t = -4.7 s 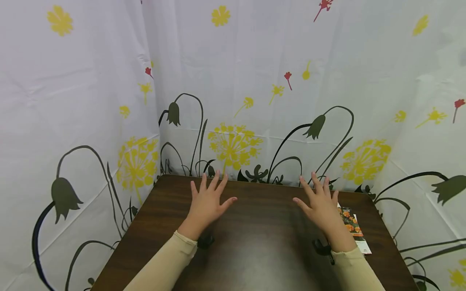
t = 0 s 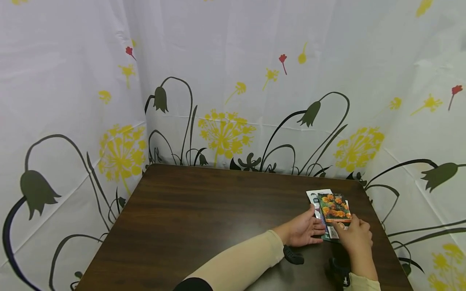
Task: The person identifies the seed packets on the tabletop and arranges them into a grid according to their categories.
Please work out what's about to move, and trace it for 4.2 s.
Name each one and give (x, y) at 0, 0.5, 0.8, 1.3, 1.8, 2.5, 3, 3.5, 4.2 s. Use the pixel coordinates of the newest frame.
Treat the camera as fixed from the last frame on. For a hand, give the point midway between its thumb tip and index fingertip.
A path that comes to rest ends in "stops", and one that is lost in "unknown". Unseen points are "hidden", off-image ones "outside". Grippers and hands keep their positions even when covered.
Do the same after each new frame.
orange marigold seed packet: (336, 213) (335, 213) (336, 214) (333, 214) (325, 213) (309, 215) (304, 217) (299, 218) (296, 218)
left hand: (309, 211) (310, 212) (309, 211) (314, 216) (309, 221) (299, 222) (292, 223) (288, 222) (288, 225)
right hand: (334, 218) (332, 223) (333, 224) (331, 221) (322, 216) (307, 220) (298, 223) (295, 231) (290, 227)

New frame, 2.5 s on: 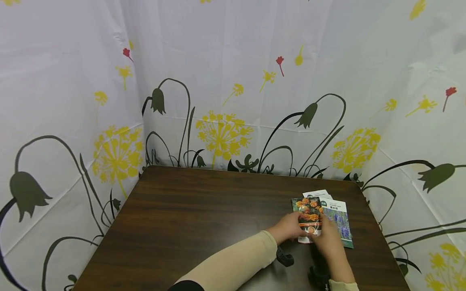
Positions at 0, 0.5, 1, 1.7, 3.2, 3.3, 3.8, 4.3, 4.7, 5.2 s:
orange marigold seed packet: (307, 217) (302, 219) (297, 220) (294, 220) (282, 215) (279, 215) (275, 213) (269, 210) (264, 207) (259, 204)
left hand: (297, 224) (290, 224) (286, 223) (286, 227) (275, 218) (273, 218) (271, 215) (268, 211) (263, 209) (258, 206)
right hand: (304, 221) (296, 224) (293, 233) (288, 229) (276, 220) (274, 220) (269, 217) (265, 216) (261, 212) (254, 208)

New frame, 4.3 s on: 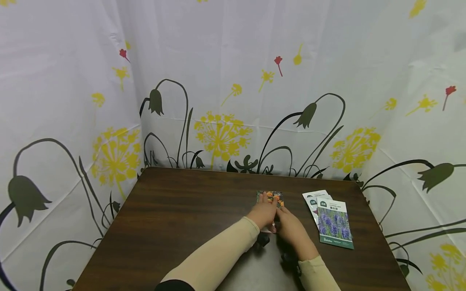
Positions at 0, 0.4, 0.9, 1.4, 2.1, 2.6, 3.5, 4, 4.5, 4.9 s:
orange marigold seed packet: (269, 211) (264, 208) (259, 205) (253, 202) (245, 198) (240, 196) (232, 194) (229, 193) (225, 191) (225, 190)
left hand: (267, 212) (262, 210) (257, 207) (251, 203) (244, 199) (238, 197) (230, 195) (227, 192) (225, 190) (224, 190)
right hand: (265, 217) (261, 213) (253, 209) (247, 207) (239, 203) (232, 201) (227, 201) (225, 199) (222, 196) (219, 194)

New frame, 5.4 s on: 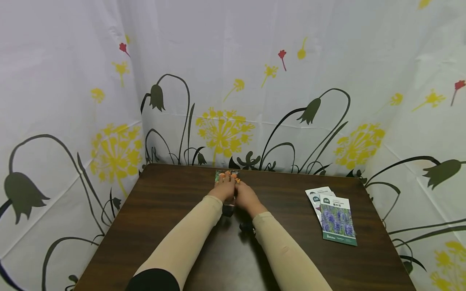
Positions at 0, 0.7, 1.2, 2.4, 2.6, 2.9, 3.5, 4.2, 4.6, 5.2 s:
lavender seed packet: (338, 219) (338, 219) (338, 219) (338, 219) (338, 219) (337, 220) (338, 220) (338, 219) (331, 213) (304, 217)
right hand: (223, 193) (224, 200) (232, 196) (303, 208) (318, 209) (333, 216) (330, 219) (333, 215) (322, 212) (294, 217)

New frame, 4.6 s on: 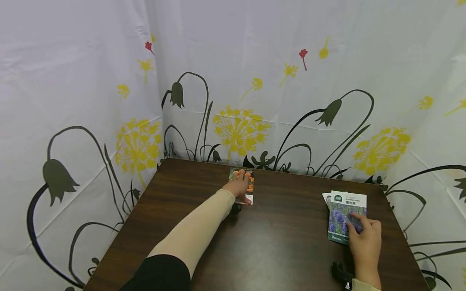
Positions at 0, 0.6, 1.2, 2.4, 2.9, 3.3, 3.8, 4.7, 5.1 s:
lavender seed packet: (347, 218) (318, 220) (315, 220) (308, 215) (302, 210) (298, 207) (292, 202) (283, 194) (278, 191)
right hand: (338, 217) (308, 220) (304, 221) (292, 223) (286, 218) (281, 212) (276, 207) (268, 199) (262, 196)

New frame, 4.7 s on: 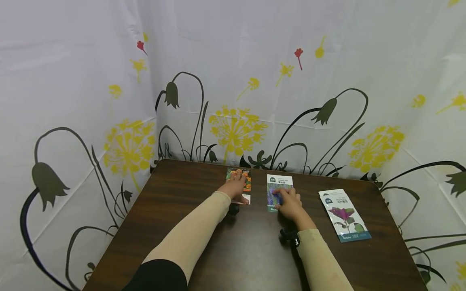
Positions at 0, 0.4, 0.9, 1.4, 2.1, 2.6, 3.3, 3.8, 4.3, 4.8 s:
right hand: (265, 198) (260, 195) (258, 195) (257, 195) (257, 194) (256, 194) (261, 198) (278, 200) (293, 202) (319, 204)

